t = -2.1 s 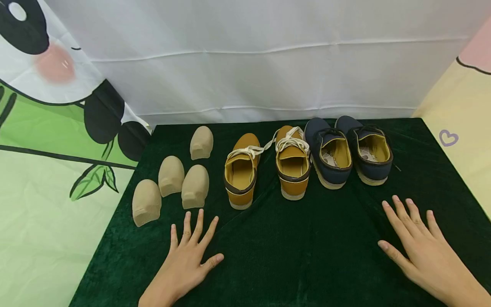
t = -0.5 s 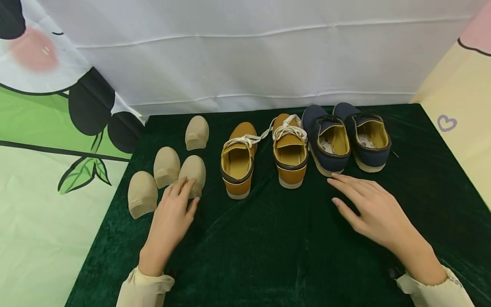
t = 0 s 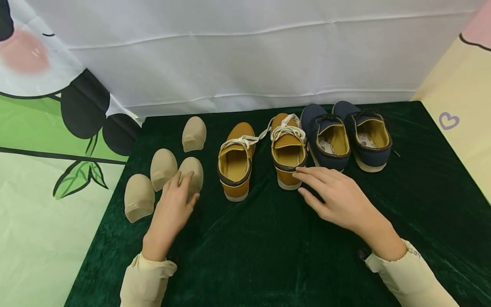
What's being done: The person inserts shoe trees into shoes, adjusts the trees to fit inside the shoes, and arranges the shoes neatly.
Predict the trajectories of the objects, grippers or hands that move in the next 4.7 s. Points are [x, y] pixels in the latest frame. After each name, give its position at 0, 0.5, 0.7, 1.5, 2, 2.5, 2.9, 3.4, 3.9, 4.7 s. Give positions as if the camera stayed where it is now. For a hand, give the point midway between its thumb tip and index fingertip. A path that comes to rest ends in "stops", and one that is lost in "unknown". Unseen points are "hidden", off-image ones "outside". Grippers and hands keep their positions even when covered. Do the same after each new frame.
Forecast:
beige shoe tree: [191, 176] [190, 175] [191, 174] [189, 173] [194, 175] [202, 174] [216, 176] [225, 173] [232, 168] [235, 166]
left hand: [189, 183] [188, 184] [187, 184] [181, 184] [181, 182] [189, 182] [204, 182] [215, 174] [224, 168] [229, 159]
right hand: [289, 184] [263, 173] [255, 167] [234, 152] [231, 147] stops

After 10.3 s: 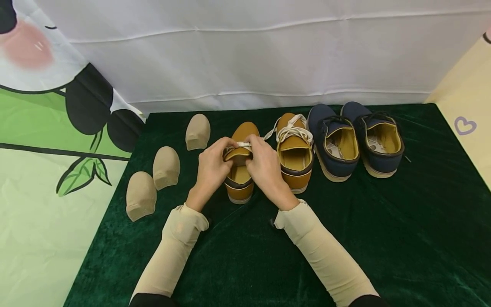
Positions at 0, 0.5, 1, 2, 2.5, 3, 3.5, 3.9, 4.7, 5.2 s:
left hand: [227, 152] [226, 152] [226, 153] [232, 152] [224, 145] [208, 142] [196, 144] [190, 146] [176, 152] [171, 159]
right hand: [240, 150] [240, 151] [240, 151] [239, 149] [242, 150] [248, 148] [256, 145] [261, 144] [270, 144] [274, 146]

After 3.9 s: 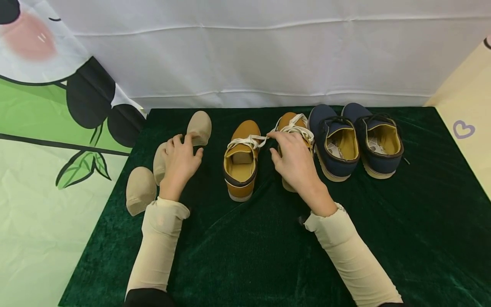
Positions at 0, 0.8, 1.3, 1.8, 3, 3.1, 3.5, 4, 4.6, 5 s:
beige shoe tree: [161, 162] [164, 160] [166, 158] [167, 157] [181, 146] [184, 145] [195, 138] [220, 140] [243, 149] [259, 154]
left hand: [191, 142] [177, 148] [171, 155] [170, 156] [180, 145] [182, 143] [192, 141] [214, 146] [237, 156] [253, 162]
right hand: [262, 142] [271, 143] [275, 145] [282, 148] [288, 147] [289, 147] [290, 147] [292, 145] stops

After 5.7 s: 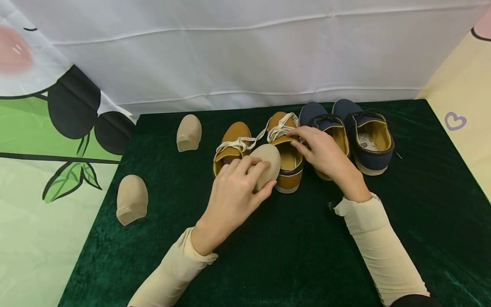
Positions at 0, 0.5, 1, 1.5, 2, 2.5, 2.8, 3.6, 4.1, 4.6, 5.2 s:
beige shoe tree: [263, 166] [273, 167] [282, 164] [290, 161] [290, 162] [283, 164] [283, 164] [284, 160] [286, 156] stops
left hand: [265, 174] [274, 173] [283, 165] [291, 157] [294, 158] [272, 151] [268, 152] [273, 152] [275, 150] stops

